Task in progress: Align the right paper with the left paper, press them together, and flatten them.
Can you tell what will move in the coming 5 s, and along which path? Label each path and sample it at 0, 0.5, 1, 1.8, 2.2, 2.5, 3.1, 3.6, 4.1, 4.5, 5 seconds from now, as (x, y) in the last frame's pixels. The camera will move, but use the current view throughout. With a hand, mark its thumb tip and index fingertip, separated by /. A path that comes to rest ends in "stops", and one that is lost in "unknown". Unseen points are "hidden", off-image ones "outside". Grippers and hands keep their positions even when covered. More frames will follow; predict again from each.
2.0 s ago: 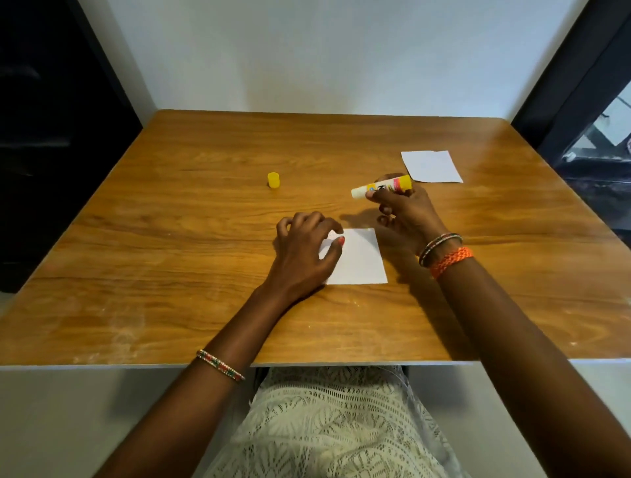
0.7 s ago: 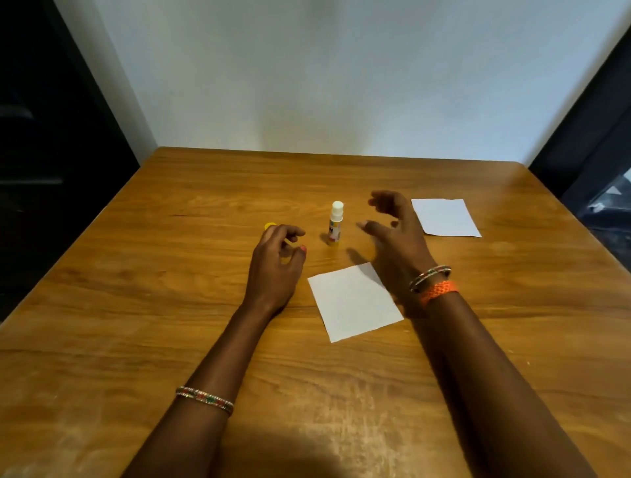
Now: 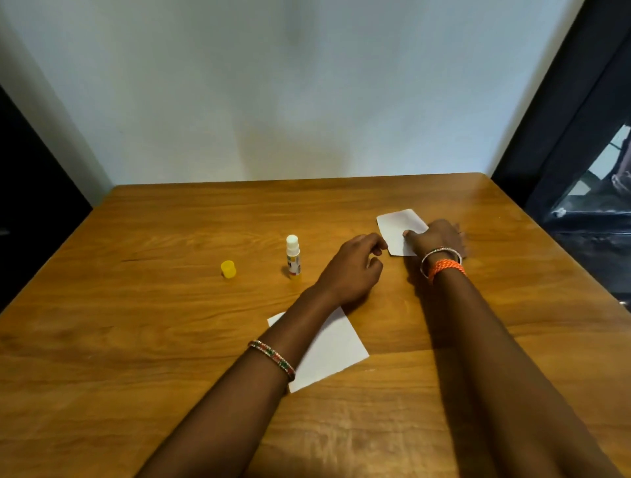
white paper square: (323, 347) (323, 347) (316, 350) outside stops
white paper square: (402, 232) (389, 257) (386, 290) (328, 360) (320, 359) (316, 359) (314, 359) (312, 366) stops
left hand: (380, 258)/(387, 245) (353, 268)/(341, 270) (282, 327)/(288, 327) (241, 371)/(252, 352) (256, 376)/(264, 345) (256, 376)/(264, 343) (254, 377)/(265, 345) (255, 373)/(257, 340) (262, 382)/(259, 344) (260, 386)/(262, 340) (256, 385)/(262, 340)
right hand: (402, 231)/(428, 231) (398, 265)/(397, 261) (395, 290)/(395, 293) (339, 353)/(345, 361) (331, 351)/(337, 357) (327, 350)/(334, 357) (325, 350)/(334, 356) (323, 350)/(330, 358) (323, 349)/(329, 351) (323, 352)/(332, 360) (324, 350)/(329, 352)

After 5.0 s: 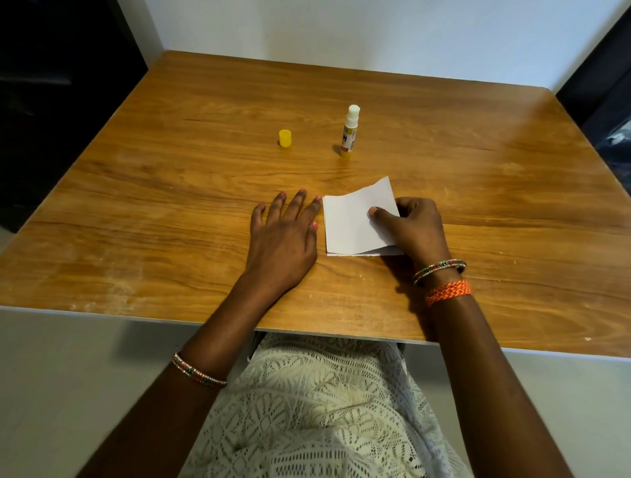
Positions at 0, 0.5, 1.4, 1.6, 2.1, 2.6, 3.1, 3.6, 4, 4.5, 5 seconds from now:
left hand: (314, 223)/(317, 196) (331, 232)/(317, 194) (333, 234)/(325, 196) (333, 233)/(327, 197) (329, 233)/(327, 195) (329, 233)/(328, 195) (334, 233)/(327, 195) stops
right hand: (372, 208)/(373, 214) (372, 208)/(375, 211) (392, 205)/(397, 191) (401, 201)/(400, 191) (336, 218)/(342, 193) (330, 218)/(337, 192) (364, 217)/(384, 190) (340, 213)/(341, 186) (379, 222)/(394, 194) (335, 275)/(348, 234) (367, 241)/(381, 217)

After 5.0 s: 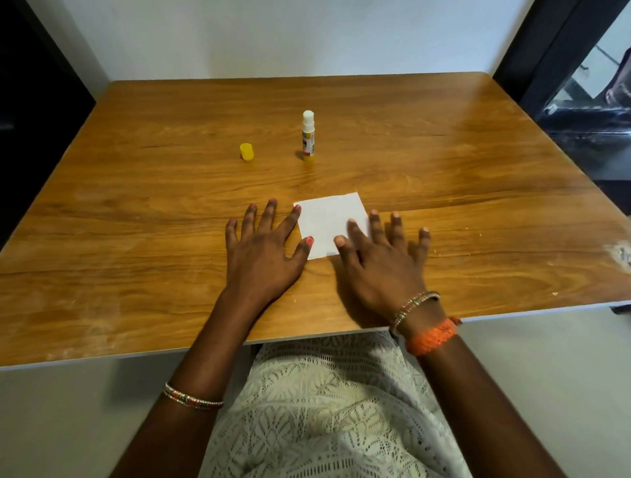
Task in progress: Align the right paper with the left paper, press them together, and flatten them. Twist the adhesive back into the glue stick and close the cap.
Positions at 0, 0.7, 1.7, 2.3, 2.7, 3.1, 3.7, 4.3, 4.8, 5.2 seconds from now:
glue stick: (309, 134) (309, 134) (309, 134) (309, 134) (304, 125) (293, 119) stops
white paper square: (334, 225) (334, 225) (400, 222) (419, 220) stops
left hand: (309, 235)/(296, 202) (330, 235)/(329, 198) (315, 232)/(311, 204) (306, 149)/(297, 134) (313, 134)/(309, 130) (298, 129)/(299, 122) (303, 127)/(297, 118) (296, 128)/(303, 119) (299, 128)/(306, 117) (302, 126)/(298, 120)
right hand: (339, 238)/(350, 213) (339, 217)/(340, 188) (382, 231)/(380, 202) (335, 147)/(333, 134) (321, 130)/(315, 135) (306, 141)/(314, 138) (311, 136)/(316, 132) (313, 131)/(303, 135) (312, 133)/(309, 135) (315, 129)/(309, 133)

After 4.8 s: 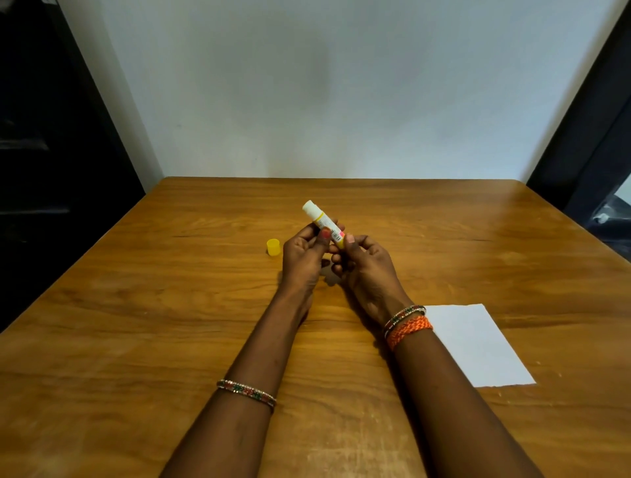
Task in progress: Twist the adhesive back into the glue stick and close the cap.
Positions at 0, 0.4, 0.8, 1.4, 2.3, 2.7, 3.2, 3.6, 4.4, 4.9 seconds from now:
left hand: (330, 229)/(338, 219) (333, 228)/(330, 221) (331, 224)/(333, 221) (329, 221)/(330, 217) (322, 218)/(329, 210) (329, 224)/(336, 218) stops
right hand: (343, 234)/(340, 237) (347, 231)/(340, 234) (341, 240)/(350, 234) (334, 237)/(346, 237) (335, 229)/(343, 228) (343, 229)/(339, 228) (348, 226)/(338, 229) (343, 229)/(341, 229) (352, 225)/(332, 227) (341, 235)/(345, 232)

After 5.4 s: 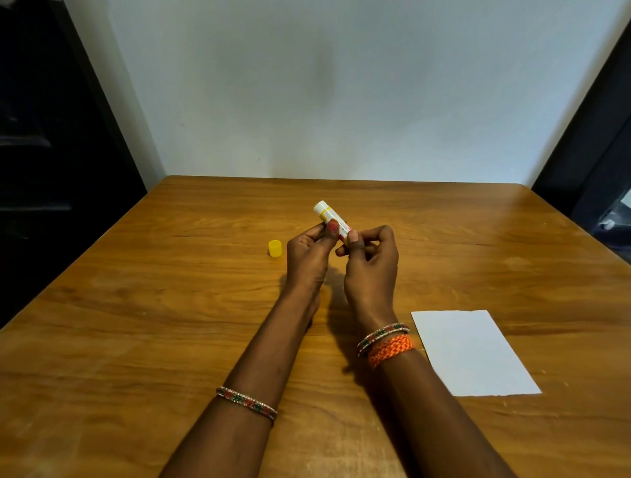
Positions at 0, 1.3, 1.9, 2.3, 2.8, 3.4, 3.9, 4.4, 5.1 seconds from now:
glue stick: (334, 221) (250, 245) (258, 250) (263, 252) (259, 252) (277, 253) (286, 258) (308, 270) (339, 243)
yellow glue stick cap: (275, 248) (283, 249) (280, 250) (284, 249) (278, 251) (300, 251) (306, 255) (327, 256) (339, 226)
white paper square: (473, 352) (473, 352) (473, 352) (473, 352) (473, 352) (473, 352) (473, 352) (473, 352) (397, 268)
left hand: (337, 223)/(343, 224) (241, 249)/(248, 228) (253, 252)/(256, 234) (255, 252)/(263, 229) (251, 253)/(266, 237) (267, 256)/(279, 250) (275, 270)/(283, 253) (309, 279)/(314, 274) (351, 245)/(338, 234)
right hand: (352, 228)/(355, 235) (275, 252)/(278, 244) (272, 254)/(286, 248) (276, 255)/(286, 243) (275, 258)/(278, 248) (294, 258)/(302, 242) (300, 261)/(309, 242) (321, 261)/(328, 237) (392, 279)/(392, 286)

